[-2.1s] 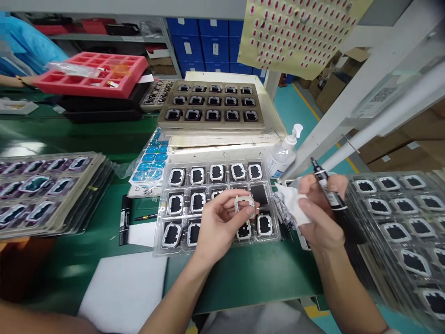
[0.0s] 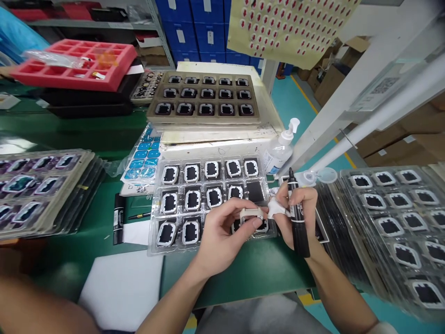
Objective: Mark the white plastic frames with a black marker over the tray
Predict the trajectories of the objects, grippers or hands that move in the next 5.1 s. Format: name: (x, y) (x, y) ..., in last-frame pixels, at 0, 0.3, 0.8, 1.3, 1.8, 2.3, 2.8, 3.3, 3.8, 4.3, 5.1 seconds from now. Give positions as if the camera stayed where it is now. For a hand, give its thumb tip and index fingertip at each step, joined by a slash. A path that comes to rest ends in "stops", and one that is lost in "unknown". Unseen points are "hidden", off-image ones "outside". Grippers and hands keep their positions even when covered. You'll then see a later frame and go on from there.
black marker: (298, 213) (298, 211) (286, 217) (286, 220) (287, 219) (280, 220) (288, 224) (304, 217) (298, 224) (294, 224) (310, 210)
white wiping cloth: (275, 208) (277, 206) (269, 212) (267, 204) (270, 208) (263, 204) (270, 207) (275, 213) (270, 216) (266, 213) (282, 205)
white plastic frame: (252, 214) (254, 214) (253, 212) (255, 217) (254, 218) (258, 222) (258, 219) (246, 205) (251, 209) (250, 210) (246, 205)
left hand: (261, 220)/(258, 212) (263, 221)/(260, 212) (263, 215)/(260, 209) (261, 220)/(263, 215) (262, 222)/(264, 217) (263, 225)/(270, 219) (268, 226)/(269, 221) (256, 206)/(253, 204) (262, 212)/(259, 209) (258, 212)/(260, 210) (259, 208)/(254, 207)
right hand: (273, 207)/(290, 206) (269, 208)/(294, 204) (262, 213)/(279, 212) (264, 211)/(276, 214) (267, 213)/(278, 209) (261, 215)/(262, 204) (272, 210)/(273, 213) (274, 206)/(292, 210) (270, 211)/(283, 220) (266, 208)/(279, 216) (284, 199)/(298, 205)

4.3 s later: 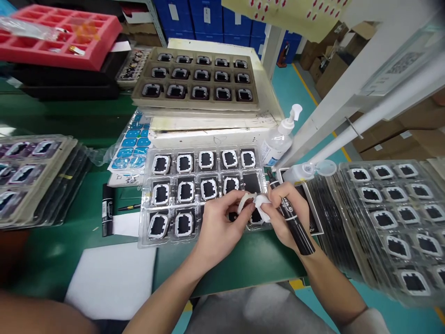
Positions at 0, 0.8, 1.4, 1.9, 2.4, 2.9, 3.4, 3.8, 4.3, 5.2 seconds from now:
black marker: (291, 217) (309, 203) (308, 181) (287, 198) (294, 192) (282, 202) (297, 222) (279, 219) (277, 220) (277, 222)
white wiping cloth: (263, 206) (279, 197) (304, 204) (287, 196) (274, 190) stops
white plastic frame: (246, 202) (242, 197) (240, 193) (254, 185) stops
white plastic frame: (161, 164) (161, 164) (161, 164) (161, 164) (161, 164) (163, 163) (209, 171) (228, 187) (232, 193) (233, 194)
left hand: (254, 204)/(257, 202) (256, 200)/(250, 200) (252, 195)/(240, 180) (257, 186)/(251, 177) (247, 183)/(246, 172) (168, 164)/(163, 161) (217, 170)/(205, 167) (236, 191)/(231, 177) (234, 199)/(236, 183) (234, 200)/(238, 184)
right hand: (263, 201)/(276, 209) (282, 191)/(296, 198) (312, 197)/(308, 194) (283, 197)/(285, 193) (284, 184)/(289, 184) (268, 193)/(267, 194) (278, 225)/(256, 185) (248, 206)/(257, 198) (247, 204)/(249, 199) (247, 204)/(249, 200)

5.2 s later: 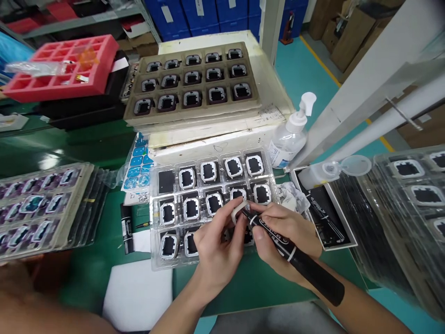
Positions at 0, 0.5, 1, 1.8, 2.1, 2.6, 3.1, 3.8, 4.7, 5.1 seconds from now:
black marker: (294, 255) (295, 256) (295, 254) (295, 255) (296, 256) (302, 262) (305, 268) (312, 279) (309, 252) (309, 243)
white plastic frame: (240, 212) (242, 210) (242, 212) (242, 214) (242, 215) (241, 215) (240, 219) (244, 219) (157, 179) (162, 180)
left hand: (242, 218)/(244, 200) (243, 219)/(244, 200) (243, 219)/(243, 200) (244, 219)/(243, 202) (245, 222)/(245, 202) (247, 217)/(244, 202) (249, 219)/(245, 204) (251, 220)/(246, 203) (164, 179)/(150, 175) (160, 181)/(161, 185)
right hand: (255, 226)/(257, 227) (256, 227)/(260, 230) (258, 226)/(261, 228) (256, 227)/(259, 230) (256, 229)/(259, 230) (261, 233)/(262, 238) (261, 237)/(262, 242) (269, 244)/(271, 248) (267, 226)/(275, 227) (270, 223)/(276, 221)

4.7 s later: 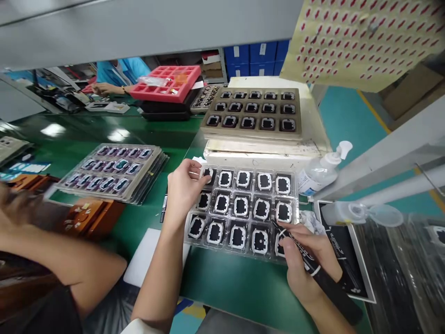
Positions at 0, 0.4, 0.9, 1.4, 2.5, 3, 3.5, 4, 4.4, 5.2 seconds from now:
black marker: (318, 271) (319, 266) (316, 265) (321, 279) (305, 261) (304, 263) (301, 266) (303, 267) (310, 271) (311, 272)
white plastic frame: (225, 179) (225, 179) (226, 179) (243, 201) (264, 217) stops
left hand: (208, 175)/(201, 170) (206, 176)/(204, 180) (226, 179)/(223, 178) (251, 205)/(243, 197) (266, 221)/(271, 217) (265, 223)/(270, 216) (264, 224)/(270, 213) stops
right hand: (284, 238)/(291, 239) (286, 238)/(293, 238) (284, 237)/(292, 237) (292, 244)/(299, 242) (278, 232)/(280, 232) (277, 234)/(279, 234) (275, 234)/(276, 232) (276, 233)/(277, 233) (279, 237)/(284, 237) (280, 239)/(284, 238)

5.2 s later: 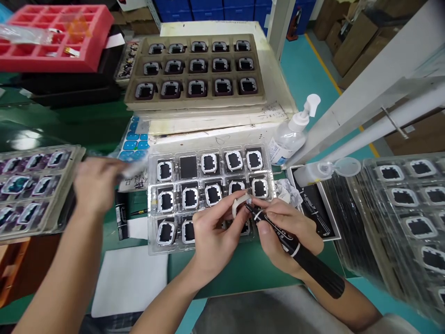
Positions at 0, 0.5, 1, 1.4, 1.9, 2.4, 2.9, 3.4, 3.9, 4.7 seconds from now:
black marker: (296, 249) (295, 245) (295, 244) (295, 244) (293, 243) (294, 244) (293, 243) (293, 246) (298, 250) (302, 263)
left hand: (246, 207)/(248, 192) (245, 208)/(247, 192) (245, 208)/(247, 192) (245, 208)/(247, 193) (245, 209)/(247, 194) (245, 208)/(247, 193) (244, 208)/(247, 193) (243, 210)/(245, 193) (240, 212)/(242, 193) (243, 218)/(245, 199)
right hand: (260, 221)/(264, 223) (259, 220)/(261, 221) (259, 218)/(261, 220) (259, 219)/(262, 221) (258, 219)/(262, 220) (258, 219)/(262, 220) (258, 217)/(261, 221) (257, 219)/(260, 221) (256, 223)/(260, 225) (261, 232)/(261, 234)

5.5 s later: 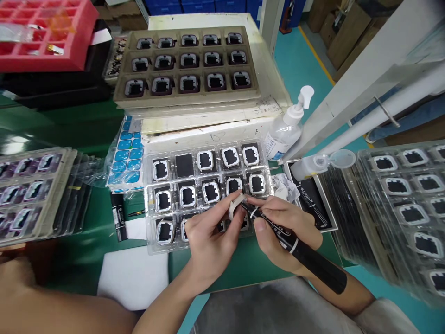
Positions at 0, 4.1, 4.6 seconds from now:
black marker: (295, 245) hidden (315, 265)
white plastic frame: (237, 205) (242, 213) (225, 194)
left hand: (238, 211)/(240, 192) (254, 216)/(253, 197) (230, 197)/(226, 182)

